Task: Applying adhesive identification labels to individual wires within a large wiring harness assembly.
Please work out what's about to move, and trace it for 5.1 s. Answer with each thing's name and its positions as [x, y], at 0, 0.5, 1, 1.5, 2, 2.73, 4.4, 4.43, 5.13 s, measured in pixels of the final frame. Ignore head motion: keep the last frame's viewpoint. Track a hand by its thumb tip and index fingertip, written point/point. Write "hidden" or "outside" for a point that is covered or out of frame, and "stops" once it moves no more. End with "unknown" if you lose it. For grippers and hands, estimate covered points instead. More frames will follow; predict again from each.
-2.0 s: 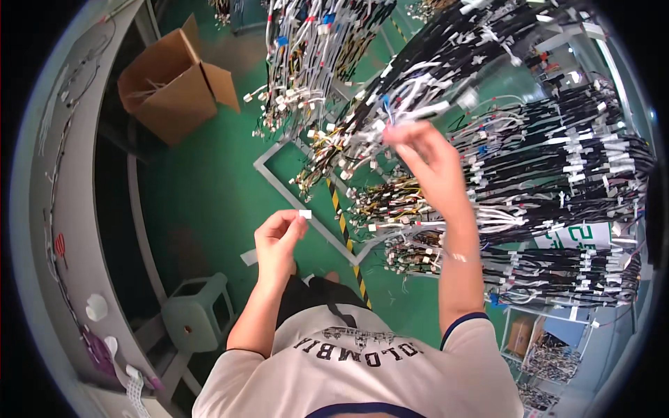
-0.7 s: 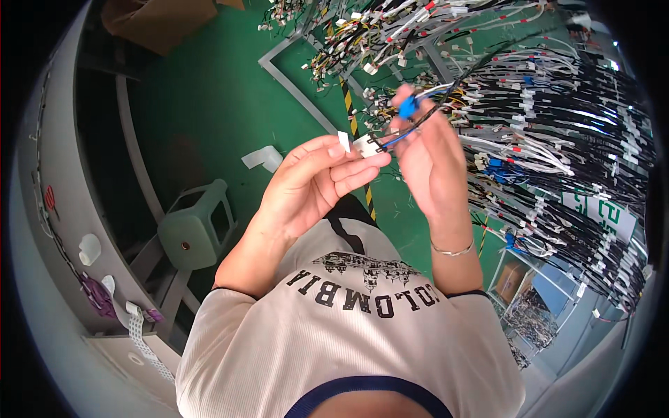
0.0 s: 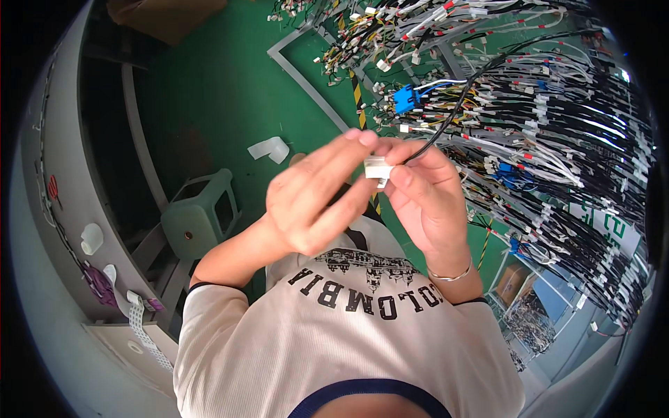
small QR code sticker: [377, 170] [375, 190] [376, 216] [374, 214] [372, 210] [373, 202] hidden hidden hidden
wire harness with blue and white connectors: [468, 84] [460, 86] [459, 89] [459, 87] [455, 82] [448, 76] hidden hidden hidden
white label backing sheet: hidden hidden hidden hidden hidden hidden [116, 297] [137, 311] [477, 248]
left hand: [355, 176]/[357, 167] [345, 188]/[357, 180] [349, 204]/[364, 202] [349, 205]/[362, 198] [350, 200]/[358, 189] [338, 198]/[352, 182] [128, 330]/[111, 317] [137, 345]/[121, 323] [480, 245]/[481, 235]
right hand: [402, 176]/[391, 149] [383, 201]/[382, 142] [388, 222]/[372, 162] [383, 220]/[370, 162] [380, 217]/[365, 159] [388, 202]/[365, 149] [151, 306]/[109, 265] [151, 313]/[112, 273] [474, 255]/[479, 238]

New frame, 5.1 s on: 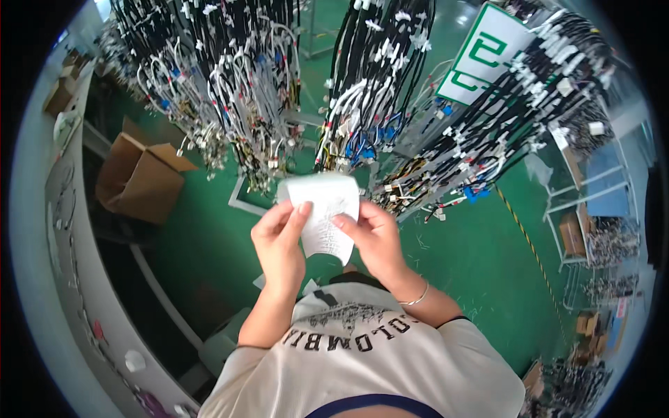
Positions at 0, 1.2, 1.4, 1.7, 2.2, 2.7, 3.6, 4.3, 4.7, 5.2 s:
white label backing sheet: [324, 212] [426, 164] [424, 161] [422, 178] [426, 156] [432, 162] [391, 126] [323, 132] [318, 140] [327, 152]
white adhesive wire label: hidden hidden hidden hidden hidden [429, 145] [335, 44] [320, 17] [387, 3] [391, 1]
black sleeved cable: hidden hidden hidden hidden hidden hidden [401, 63] [356, 55] [375, 36] [379, 31]
left hand: [306, 206]/[305, 200] [420, 162]/[421, 150] [421, 168]/[425, 154] [420, 163]/[418, 153] [420, 156]/[423, 145] [422, 148]/[421, 143] [304, 32]/[313, 38] [292, 6]/[301, 10] outside outside
right hand: [337, 220]/[335, 206] [419, 168]/[422, 155] [422, 171]/[427, 161] [422, 172]/[426, 161] [429, 156]/[434, 144] [431, 159]/[432, 144] [397, 74]/[407, 78] [340, 75]/[332, 57] [351, 64]/[338, 68] [357, 69]/[345, 76]

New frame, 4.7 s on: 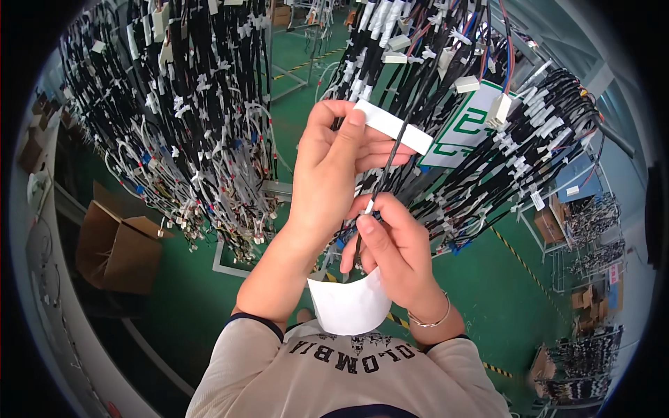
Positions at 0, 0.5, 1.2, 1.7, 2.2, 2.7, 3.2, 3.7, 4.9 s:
white label backing sheet: [349, 304] [356, 308] [368, 305] [397, 243] [396, 246] [397, 238] [402, 244] [402, 246] [417, 231]
white adhesive wire label: [394, 126] [402, 131] [392, 134] [401, 135] [398, 134] [383, 130] [400, 147] [400, 147] [405, 149]
black sleeved cable: [384, 176] [389, 171] [392, 148] [380, 132] [378, 129] [374, 124] [393, 121] [391, 118] [398, 124]
left hand: [358, 107]/[367, 114] [363, 118]/[371, 119] [393, 153]/[371, 117] [372, 155]/[374, 122] [365, 144]/[368, 108] [361, 148]/[355, 110] [371, 151]/[385, 122] [372, 165]/[391, 129] [390, 132]/[390, 134]
right hand: [366, 218]/[348, 214] [369, 217]/[353, 216] [372, 221]/[372, 190] [425, 151]/[408, 149] [416, 153]/[401, 167] [405, 136]/[380, 137] [412, 160]/[400, 168] [409, 163]/[406, 165] [420, 165]/[414, 164]

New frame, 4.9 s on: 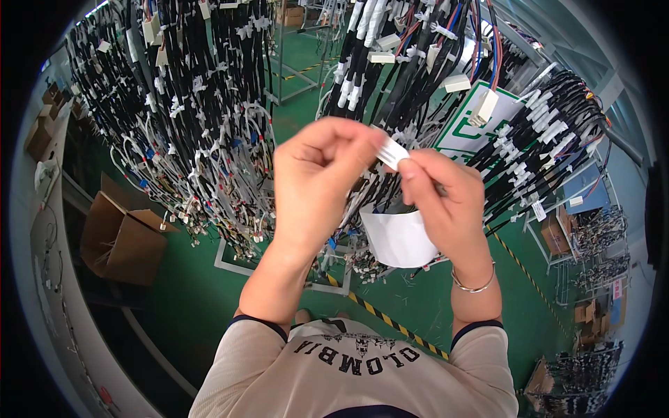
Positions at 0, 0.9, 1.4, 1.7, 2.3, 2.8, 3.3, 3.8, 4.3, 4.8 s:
white label backing sheet: [399, 237] [392, 245] [407, 237] [421, 238] [402, 311] [421, 280] [401, 246] [404, 242] [408, 241] [403, 247]
white adhesive wire label: [390, 152] [391, 117] stops
white adhesive wire label: hidden hidden hidden [411, 254] [410, 235] [434, 219] [378, 147] [379, 141] [402, 155] [404, 161]
black sleeved cable: hidden hidden hidden hidden hidden [370, 153] [381, 166] [385, 157] [383, 148] [391, 135]
left hand: [372, 133]/[373, 136] [374, 218]/[379, 183] [391, 258]/[397, 241] [391, 257]/[399, 245] [379, 225]/[385, 219] [364, 161]/[361, 149] [359, 177]/[366, 169] [367, 174]/[362, 146] [377, 175]/[378, 140] [370, 174]/[385, 137]
right hand: [406, 168]/[400, 167] [415, 245]/[413, 237] [413, 262]/[412, 247] [415, 264]/[413, 250] [409, 270]/[395, 223] [446, 228]/[422, 227] [398, 157]/[387, 183] [405, 148]/[398, 178] [421, 156]/[398, 168] [410, 171]/[402, 193]

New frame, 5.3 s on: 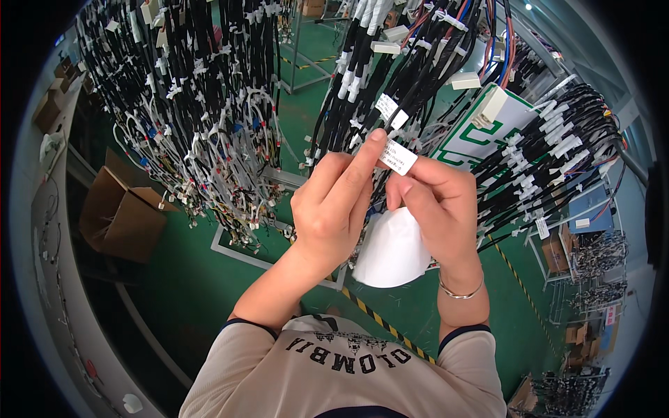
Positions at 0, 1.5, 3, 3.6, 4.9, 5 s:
white label backing sheet: [392, 251] [393, 245] [420, 250] [433, 235] stops
white adhesive wire label: [398, 158] [351, 125] [379, 136] stops
black sleeved cable: [387, 130] [316, 140] hidden hidden hidden hidden
black sleeved cable: hidden hidden [393, 176] [405, 191] [409, 189] [412, 189]
left hand: [361, 171]/[381, 132] [313, 165]/[302, 133] [412, 226]/[406, 170] [425, 228]/[418, 218] [424, 228]/[419, 213] [425, 228]/[420, 212]
right hand: [401, 174]/[393, 188] [414, 212]/[411, 195] [444, 221]/[438, 186] [447, 229]/[459, 227] [430, 228]/[447, 208] [430, 228]/[447, 207]

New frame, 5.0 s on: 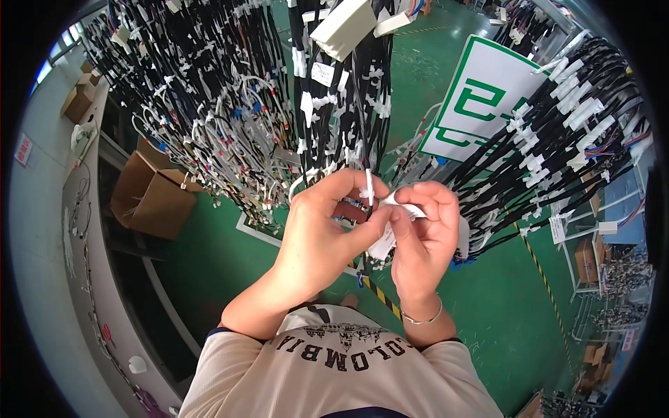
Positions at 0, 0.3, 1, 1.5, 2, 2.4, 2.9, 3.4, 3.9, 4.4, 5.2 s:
white label backing sheet: [392, 225] [395, 222] [395, 253] [365, 274] [387, 228] [366, 226] [365, 221] [372, 213] [378, 213] [373, 226] [382, 220]
white adhesive wire label: hidden [391, 200] [360, 193] [375, 198] [364, 132] [330, 119] [326, 114] [350, 118] [363, 123] [364, 125] [305, 98]
black sleeved cable: [367, 164] [367, 161] [330, 157] [331, 158] [335, 156] [345, 150] [342, 147] [348, 135] [341, 134] [340, 99] [289, 118]
left hand: [384, 210]/[378, 191] [377, 210]/[378, 198] [339, 187]/[340, 182] [341, 190]/[346, 181] [318, 172]/[343, 169] [326, 175]/[349, 169] [327, 174]/[348, 168] [347, 155]/[350, 129] [344, 161]/[336, 112] [329, 171]/[328, 106] [281, 126]/[276, 122]
right hand: [394, 211]/[418, 188] [393, 211]/[421, 188] [415, 223]/[405, 183] [397, 210]/[367, 195] [385, 143]/[366, 155] [362, 121]/[348, 142] [362, 117]/[339, 138] [368, 113]/[374, 144] [379, 123]/[378, 157] [375, 135]/[372, 164] [439, 163]/[399, 146]

